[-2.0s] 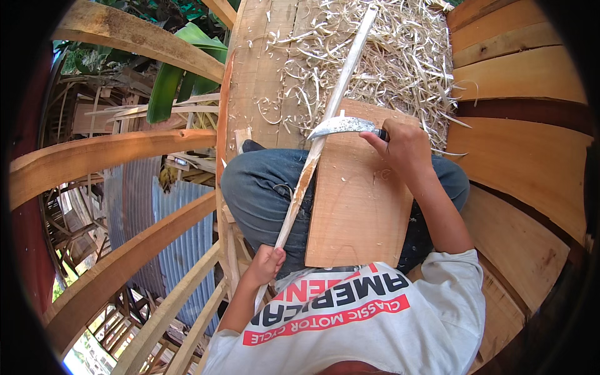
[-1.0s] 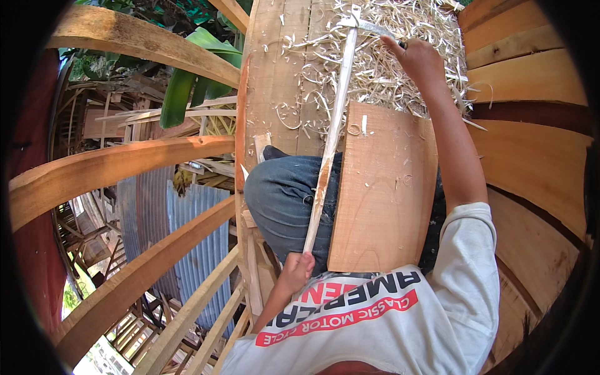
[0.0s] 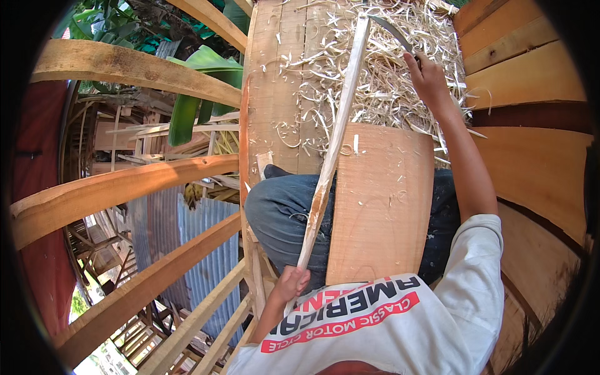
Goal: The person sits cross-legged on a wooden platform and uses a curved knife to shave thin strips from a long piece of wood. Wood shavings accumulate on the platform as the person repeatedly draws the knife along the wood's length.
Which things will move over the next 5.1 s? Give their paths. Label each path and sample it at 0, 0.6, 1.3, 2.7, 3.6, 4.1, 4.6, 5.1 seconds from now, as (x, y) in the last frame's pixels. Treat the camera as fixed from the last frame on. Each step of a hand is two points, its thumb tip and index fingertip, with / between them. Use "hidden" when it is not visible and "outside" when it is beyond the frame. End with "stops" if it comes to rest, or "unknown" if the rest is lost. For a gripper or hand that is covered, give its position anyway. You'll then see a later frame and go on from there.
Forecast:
curved knife with dark handle: (403, 42) (412, 82) (408, 110) (380, 96) (369, 164) (357, 163) (355, 131) (356, 108)
long knotted wooden stick: (332, 157) (336, 155) (323, 152) (339, 161) (348, 168) (335, 170) (336, 168) (334, 162)
left hand: (298, 265)/(300, 284) (311, 267)/(305, 285) (318, 271)/(308, 268) (325, 261)/(311, 269) (314, 274)/(314, 269) (316, 272)/(313, 266) (320, 272)/(318, 266) (321, 271)/(319, 266)
right hand: (406, 57)/(413, 67) (407, 100)/(419, 114) (411, 133)/(420, 142) (382, 109)/(412, 118) (370, 181)/(394, 183) (356, 174)/(387, 171) (350, 142)/(387, 138) (350, 120)/(387, 112)

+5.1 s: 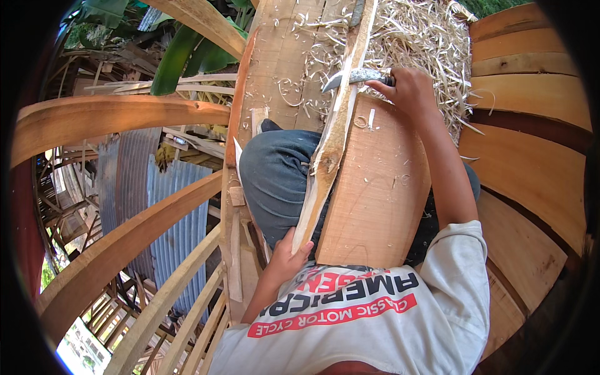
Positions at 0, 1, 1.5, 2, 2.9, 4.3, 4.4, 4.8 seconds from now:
curved knife with dark handle: (372, 76) (379, 95) (377, 94) (370, 98) (382, 91) (377, 75) (378, 75) (375, 62)
right hand: (366, 85)/(401, 88) (388, 124)/(388, 118) (383, 123)/(387, 117) (378, 127)/(383, 142) (386, 120)/(393, 131) (383, 100)/(392, 116) (382, 101)/(392, 117) (386, 88)/(391, 107)

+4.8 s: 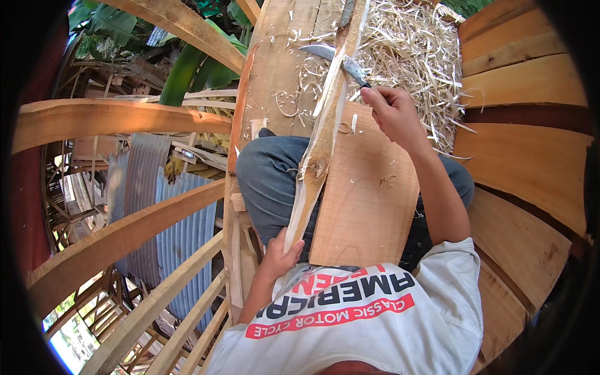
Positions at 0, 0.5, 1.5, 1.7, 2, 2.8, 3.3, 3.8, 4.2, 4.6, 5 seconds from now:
curved knife with dark handle: (352, 68) (354, 69) (372, 68) (376, 64) (375, 60) (358, 92) (357, 79) (374, 56) (362, 63) (379, 42) (401, 22)
right hand: (364, 91)/(371, 109) (367, 89)/(373, 108) (387, 87)/(389, 106) (386, 89)/(391, 102) (384, 87)/(393, 98) (383, 98)/(387, 114) (376, 100)/(385, 119) (386, 76)/(393, 95) (385, 76)/(390, 96) (385, 60)/(392, 74) (414, 38)/(416, 57)

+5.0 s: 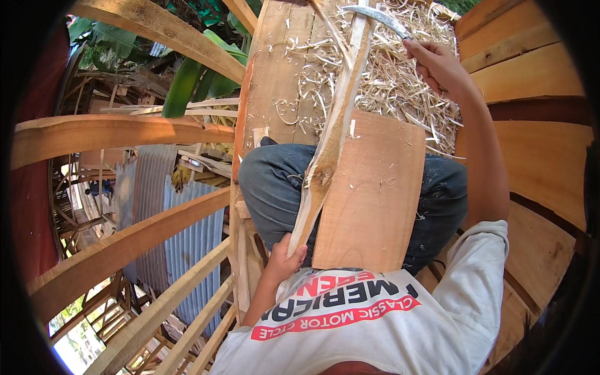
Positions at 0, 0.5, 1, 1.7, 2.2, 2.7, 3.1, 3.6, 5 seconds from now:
curved knife with dark handle: (393, 25) (418, 61) (399, 112) (367, 127) (359, 106) (361, 65) (368, 29) (374, 25) (377, 107)
left hand: (305, 245)/(303, 245) (307, 246)/(302, 245) (305, 252)/(298, 248) (297, 259)/(288, 253) (301, 257)/(292, 251) (305, 258)/(295, 251) (306, 257)/(296, 250) (306, 255)/(296, 250) (298, 261)/(289, 253)
right hand: (406, 41)/(410, 59) (417, 91)/(411, 93) (401, 133)/(407, 142) (376, 141)/(393, 146) (364, 115)/(397, 120) (367, 67)/(404, 79) (372, 38)/(410, 51) (374, 34)/(412, 50) (378, 118)/(405, 128)

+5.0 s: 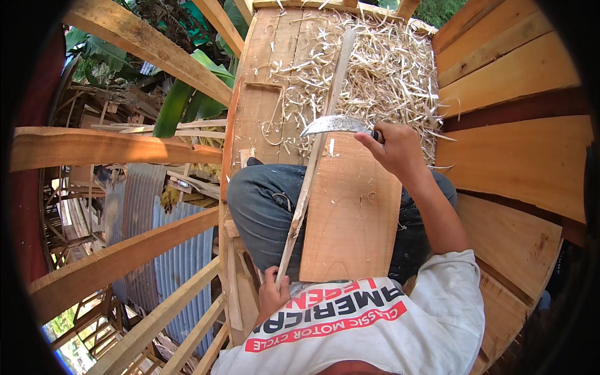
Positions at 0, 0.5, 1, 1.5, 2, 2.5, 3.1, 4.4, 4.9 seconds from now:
curved knife with dark handle: (354, 126) (341, 90) (407, 27) (342, 159) (352, 134) (378, 69) (369, 134) (450, 55) (391, 120)
long knotted wooden stick: (312, 169) (310, 166) (327, 161) (322, 173) (321, 171) (330, 171) (342, 171) (354, 170) (318, 176)
left hand: (287, 277)/(278, 269) (289, 273)/(281, 265) (291, 274)/(280, 267) (292, 276)/(279, 268) (296, 274)/(281, 266) (298, 276)/(283, 267) (295, 279)/(281, 271) (303, 279)/(284, 269) (296, 281)/(280, 277)
right hand: (355, 136)/(382, 144) (340, 101)/(375, 106) (408, 36)/(423, 62) (347, 165)/(379, 164) (354, 143)/(388, 142) (383, 73)/(416, 90) (373, 136)/(405, 146) (451, 65)/(461, 95) (391, 132)/(402, 140)

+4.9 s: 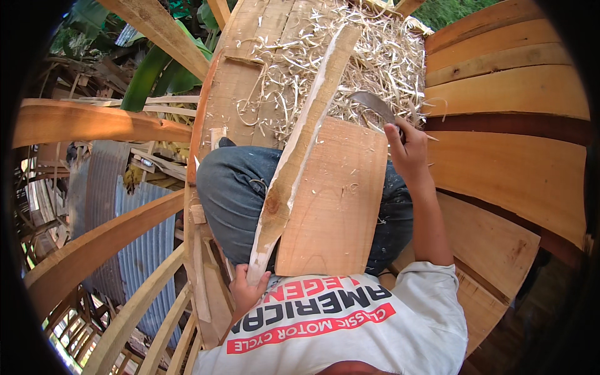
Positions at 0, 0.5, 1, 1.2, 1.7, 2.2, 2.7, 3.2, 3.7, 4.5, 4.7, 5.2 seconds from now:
curved knife with dark handle: (384, 112) (343, 123) (363, 68) (392, 32) (343, 133) (351, 107) (426, 40) (348, 144) (335, 123) (392, 69) (337, 116) (359, 48)
long knotted wooden stick: (294, 161) (296, 159) (299, 158) (311, 156) (305, 165) (298, 158) (321, 161) (295, 154) (285, 151) (302, 150) (292, 150) (289, 148)
left hand: (268, 273)/(251, 269) (268, 268)/(251, 267) (270, 269)/(252, 268) (271, 269)/(252, 267) (269, 271)/(250, 269) (270, 269)/(252, 269) (273, 273)/(253, 269) (260, 268)/(252, 259) (258, 265)/(253, 256) (257, 269)/(253, 260) stops
right hand: (384, 125)/(392, 134) (343, 132)/(369, 133) (359, 78)/(389, 91) (391, 47)/(409, 72) (347, 134)/(376, 141) (346, 116)/(383, 116) (420, 46)/(430, 79) (344, 153)/(359, 161) (332, 134)/(366, 139) (388, 77)/(393, 103) (339, 119)/(365, 129) (354, 55)/(384, 73)

